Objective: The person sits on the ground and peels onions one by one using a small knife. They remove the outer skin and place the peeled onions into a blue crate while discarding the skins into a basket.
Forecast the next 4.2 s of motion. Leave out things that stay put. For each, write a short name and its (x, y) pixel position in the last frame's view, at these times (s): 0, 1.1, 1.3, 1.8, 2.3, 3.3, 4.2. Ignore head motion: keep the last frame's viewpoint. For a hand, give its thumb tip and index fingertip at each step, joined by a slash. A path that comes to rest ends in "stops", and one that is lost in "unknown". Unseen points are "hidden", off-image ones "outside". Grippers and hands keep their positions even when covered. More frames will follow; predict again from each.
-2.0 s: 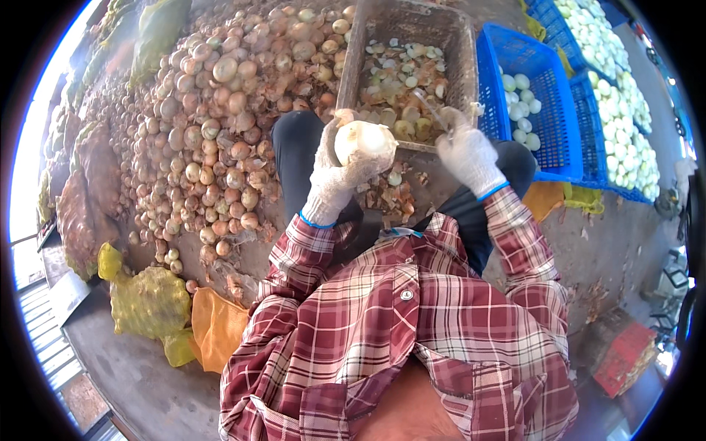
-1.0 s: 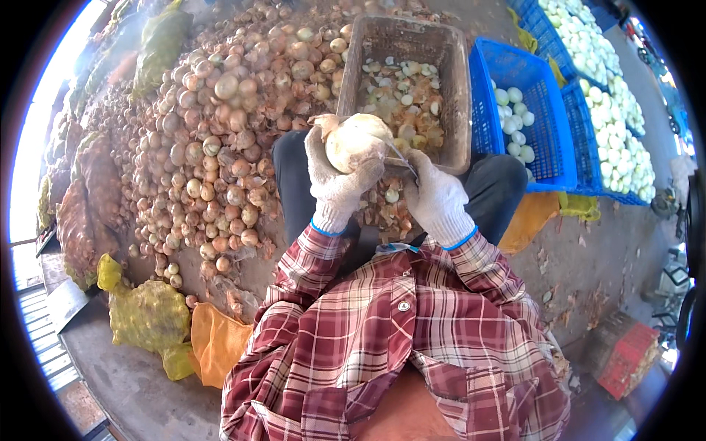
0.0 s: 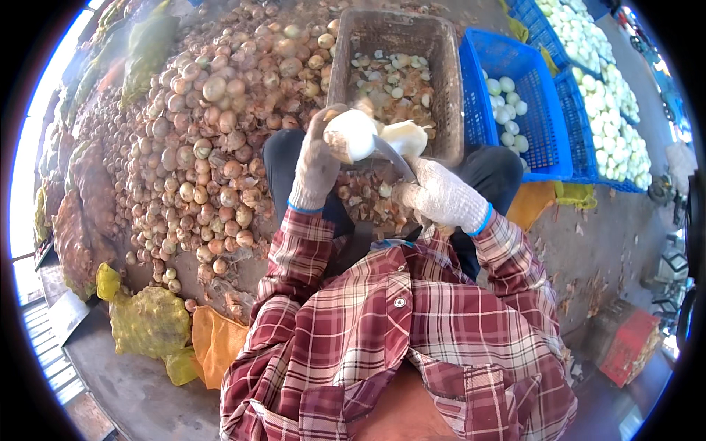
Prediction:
small curved knife: (404, 169) (431, 166) (434, 163) (490, 142) (452, 144) (355, 156) (412, 178)
large round onion: (351, 136) (404, 149) (404, 155) (468, 102) hidden hidden hidden
pale round onion: hidden hidden hidden hidden hidden (230, 176) (337, 141)
left hand: (333, 147)/(345, 108) (409, 147)/(395, 119) (412, 134)/(403, 128) (397, 106)/(398, 103) (252, 116)/(234, 112) (216, 188)/(231, 172) (339, 146)/(330, 118)
right hand: (399, 194)/(389, 179) (457, 174)/(452, 164) (459, 169)/(459, 163) (482, 151)/(484, 143) (549, 138)/(545, 139) (344, 178)/(345, 178) (413, 195)/(407, 162)

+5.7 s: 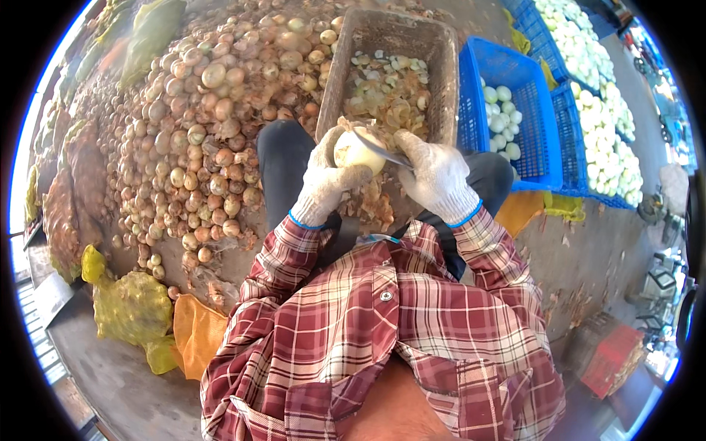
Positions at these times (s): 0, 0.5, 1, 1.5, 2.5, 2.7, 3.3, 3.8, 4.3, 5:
small curved knife: (392, 157) (368, 153) (412, 142) (383, 179) (404, 149) (418, 141) (408, 123) (389, 132) (397, 132) (385, 175)
pale round onion: (360, 152) (374, 164) (344, 127) (327, 125) (340, 130) (343, 135) (349, 143) (341, 143) (336, 149) (356, 161)
left hand: (368, 170)/(361, 128) (384, 190)/(370, 138) (363, 149)/(340, 101) (306, 130)/(348, 109) (315, 137)/(349, 110) (310, 137)/(344, 109) (326, 132)/(343, 111) (314, 126)/(343, 126) (297, 129)/(346, 125) (365, 134)/(361, 131)
right hand: (402, 166)/(399, 140) (395, 163)/(397, 146) (401, 161)/(393, 145) (380, 192)/(380, 175) (392, 169)/(377, 163) (404, 151)/(393, 151) (379, 130)/(375, 126) (365, 146)/(364, 140) (379, 142)/(384, 142) (407, 182)/(405, 173)

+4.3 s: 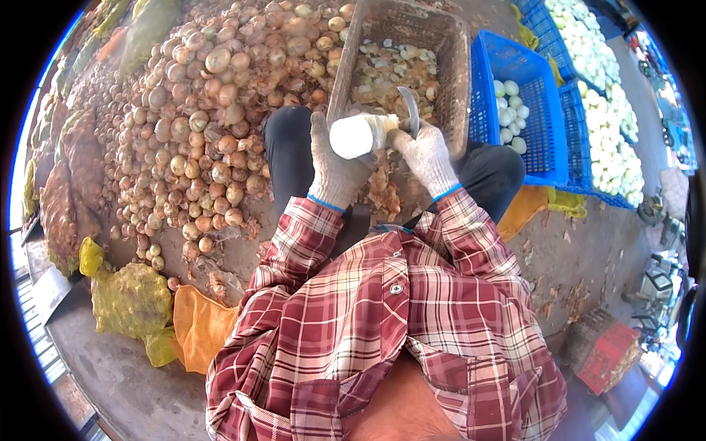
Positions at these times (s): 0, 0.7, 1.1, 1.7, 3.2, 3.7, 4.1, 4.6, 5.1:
small curved knife: (414, 121) (402, 164) (507, 145) (468, 157) (443, 111) (402, 161) (418, 157) (440, 132) (479, 112)
pale round onion: (352, 137) (371, 149) (495, 108) hidden hidden hidden hidden hidden hidden
oblong onion: hidden hidden hidden (235, 196) (336, 128) (363, 136) (371, 147) (381, 142) (380, 140)
left hand: (311, 114)/(363, 112) (382, 122)/(376, 119) (376, 89)/(367, 81) (246, 189)/(244, 197) (310, 126)/(349, 100) (387, 157)/(347, 102) (349, 142)/(378, 120) (357, 146)/(393, 119) (351, 124)/(385, 120)
right hand: (395, 130)/(399, 131) (424, 173)/(422, 163) (496, 151)/(500, 137) (451, 166)/(445, 169) (429, 136)/(445, 103) (404, 173)/(398, 147) (417, 185)/(395, 174) (397, 152)/(400, 111) (452, 127)/(437, 114)

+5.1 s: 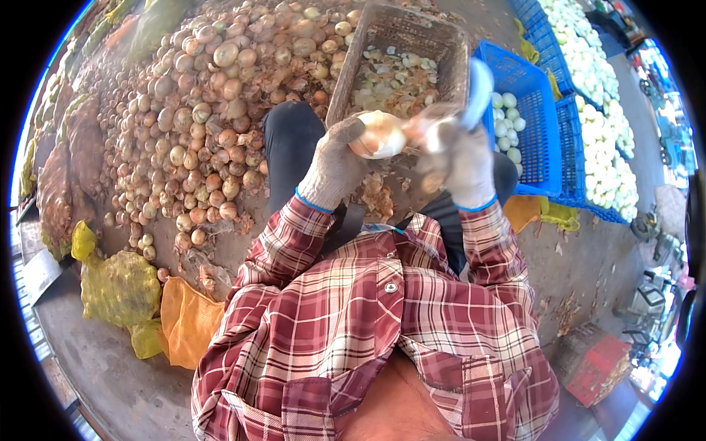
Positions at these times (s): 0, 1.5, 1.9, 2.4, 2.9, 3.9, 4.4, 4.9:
small curved knife: (472, 112) (392, 174) (422, 129) (404, 153) (396, 169) (406, 159) (418, 121) (448, 123)
oblong onion: (376, 135) (373, 164) (378, 161) (348, 122) (341, 118) (353, 128) (357, 137) (381, 129)
left hand: (350, 119)/(382, 118) (375, 171)/(379, 144) (383, 160)/(383, 138) (343, 134)/(343, 96) (332, 128)/(339, 94) (333, 127)/(353, 104) (355, 146)/(357, 109) (375, 139)/(364, 108)
right hand: (446, 125)/(432, 113) (399, 179)/(407, 161) (434, 146)/(440, 139) (396, 171)/(392, 150) (385, 185)/(386, 166) (398, 183)/(381, 185) (391, 132)/(388, 135) (410, 136)/(404, 135)

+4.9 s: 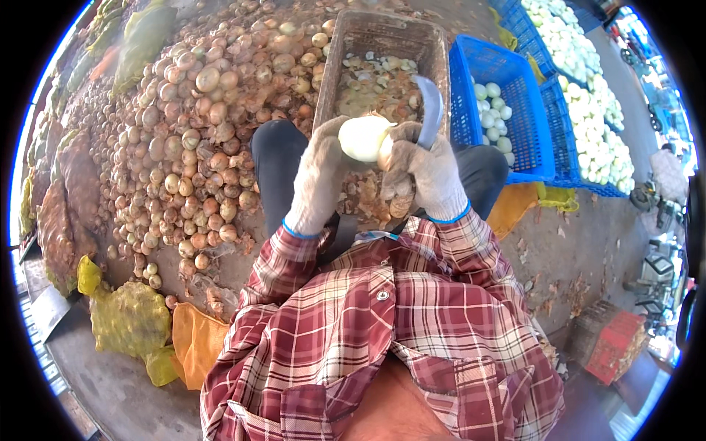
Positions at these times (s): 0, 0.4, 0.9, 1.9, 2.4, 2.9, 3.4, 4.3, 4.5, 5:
small curved knife: (430, 123) (440, 120) (455, 103) (396, 121) (397, 124) (396, 151) (392, 162) (424, 115) (418, 124) (442, 106)
oblong onion: (365, 138) (350, 148) (348, 124) (353, 137) (346, 144) (350, 144) (353, 144) (352, 141) (352, 133) (336, 138)
left hand: (360, 148)/(347, 118) (324, 146)/(371, 127) (312, 123)/(358, 107) (372, 153)/(342, 119) (337, 151)/(347, 121) (344, 152)/(351, 124) (345, 149)/(354, 125) (324, 139)/(351, 105) (341, 142)/(334, 113) (299, 146)/(353, 115)
right hand: (394, 141)/(388, 141) (422, 146)/(411, 138) (436, 105)/(430, 108) (382, 142)/(386, 131) (410, 139)/(409, 124) (411, 161)/(404, 138) (412, 167)/(404, 144) (389, 134)/(385, 130) (385, 138)/(379, 130) (421, 109)/(423, 103)

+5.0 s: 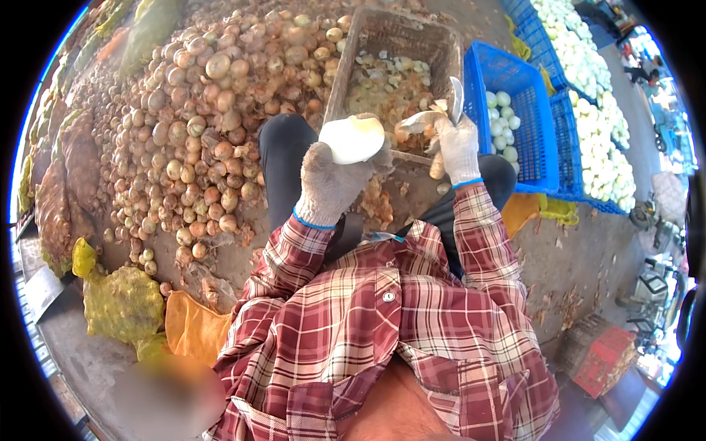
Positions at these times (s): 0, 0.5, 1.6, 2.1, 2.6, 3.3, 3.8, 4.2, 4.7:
small curved knife: (456, 114) (397, 157) (474, 134) (480, 117) (433, 143) (394, 165) (377, 160) (304, 137) (381, 146)
oblong onion: (352, 139) (355, 134) (390, 127) (353, 125) (486, 107) hidden hidden hidden hidden
golden round onion: hidden hidden hidden hidden hidden (225, 155) (215, 149) (255, 124) (330, 127)
left hand: (315, 145)/(369, 117) (355, 143)/(353, 112) (380, 162)/(366, 96) (311, 118)/(355, 106) (467, 107)/(448, 95) (231, 156)/(224, 170) (206, 151)/(219, 144) (261, 139)/(240, 108) (305, 123)/(331, 104)
right hand: (435, 116)/(437, 109) (411, 168)/(408, 140) (427, 166)/(416, 143) (446, 130)/(441, 117) (388, 201)/(385, 198) (383, 181)/(383, 181) (366, 179)/(369, 166) (318, 153)/(311, 130) (383, 160)/(376, 149)

